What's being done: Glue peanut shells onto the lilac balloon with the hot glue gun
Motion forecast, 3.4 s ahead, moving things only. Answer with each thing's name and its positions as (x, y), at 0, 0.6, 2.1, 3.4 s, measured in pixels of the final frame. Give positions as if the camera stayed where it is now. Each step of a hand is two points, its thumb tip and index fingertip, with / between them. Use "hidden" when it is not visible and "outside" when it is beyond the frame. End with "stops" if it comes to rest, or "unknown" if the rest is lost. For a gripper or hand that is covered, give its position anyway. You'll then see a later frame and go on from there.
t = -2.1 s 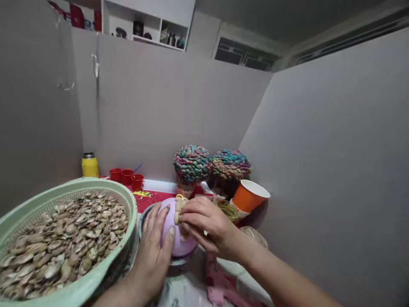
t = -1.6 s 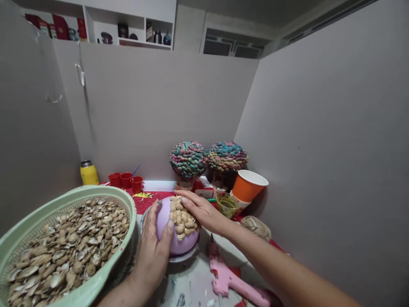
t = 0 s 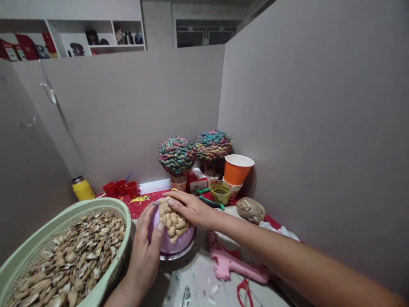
lilac balloon with peanut shells: (171, 225) (167, 224) (166, 231) (163, 230)
pink hot glue gun: (225, 260) (225, 260) (221, 252) hidden
left hand: (158, 220)/(155, 204) (152, 221)/(146, 206) (145, 233)/(140, 214) (154, 244)/(134, 220)
right hand: (167, 200)/(160, 199) (179, 193)/(172, 196) (237, 264)/(233, 259) unknown

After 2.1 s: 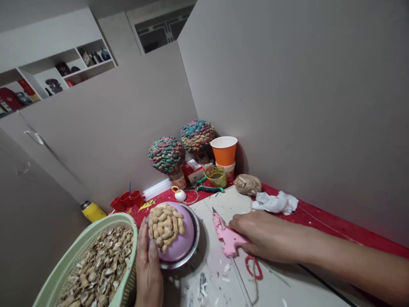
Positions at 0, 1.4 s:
left hand: (151, 239)/(145, 223) (164, 246)/(141, 229)

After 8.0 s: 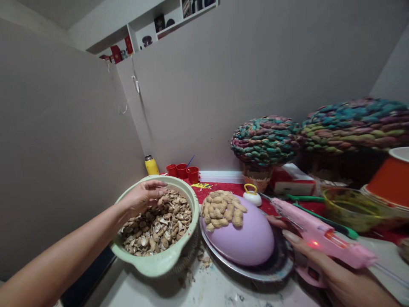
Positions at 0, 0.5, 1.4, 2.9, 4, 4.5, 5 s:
pink hot glue gun: hidden hidden (383, 278) (378, 274) (346, 268) outside (405, 295)
peanut shell: hidden (179, 202) (304, 261) (308, 289) (311, 302) (284, 264) (305, 294)
left hand: (168, 194)/(166, 186) (187, 201)/(179, 192) (312, 250)/(271, 230) (322, 293)/(289, 272) (327, 306)/(305, 295) (298, 268)/(271, 246) (318, 300)/(284, 276)

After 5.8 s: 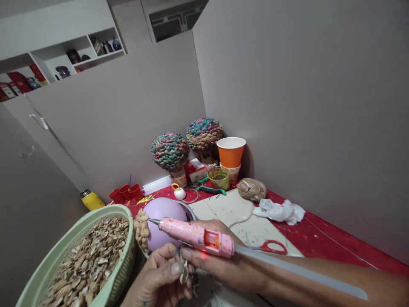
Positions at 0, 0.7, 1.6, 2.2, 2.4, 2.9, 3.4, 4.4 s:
pink hot glue gun: (198, 237) (200, 244) (202, 254) (204, 258) (204, 258) (206, 261) (207, 262) hidden
peanut shell: (183, 270) (187, 275) (190, 276) (190, 281) (191, 283) (190, 286) (190, 288) (159, 241)
left hand: (184, 266)/(185, 262) (186, 268)/(191, 252) (190, 273)/(193, 262) (187, 274)/(190, 274) (188, 274)/(189, 278) (188, 276)/(188, 278) (188, 279)/(192, 266) (160, 240)/(150, 235)
right hand: (180, 254)/(187, 256) (183, 255)/(193, 258) (191, 270)/(201, 260) (194, 274)/(199, 262) (195, 277)/(199, 263) (197, 277)/(199, 265) (197, 281)/(198, 265) unknown

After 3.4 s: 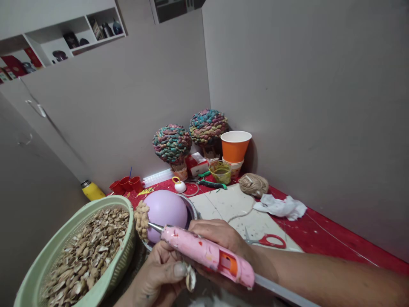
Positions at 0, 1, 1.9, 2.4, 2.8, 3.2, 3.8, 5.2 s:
pink hot glue gun: (208, 254) hidden (210, 247) (210, 246) (209, 246) (208, 245) (208, 245) (204, 246)
peanut shell: (190, 278) (159, 232) (156, 232) (157, 231) (157, 231) (158, 231) (156, 230) (151, 228)
left hand: (188, 270)/(192, 257) (160, 231)/(150, 226) (160, 230)/(149, 226) (160, 230)/(150, 226) (158, 229)/(149, 225) (159, 231)/(149, 226) (155, 230)/(146, 224) (148, 230)/(137, 227)

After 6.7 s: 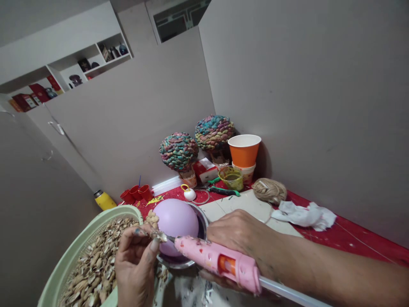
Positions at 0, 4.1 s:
peanut shell: (159, 236) (165, 243)
left hand: (154, 240)/(144, 236) (163, 240)/(154, 234)

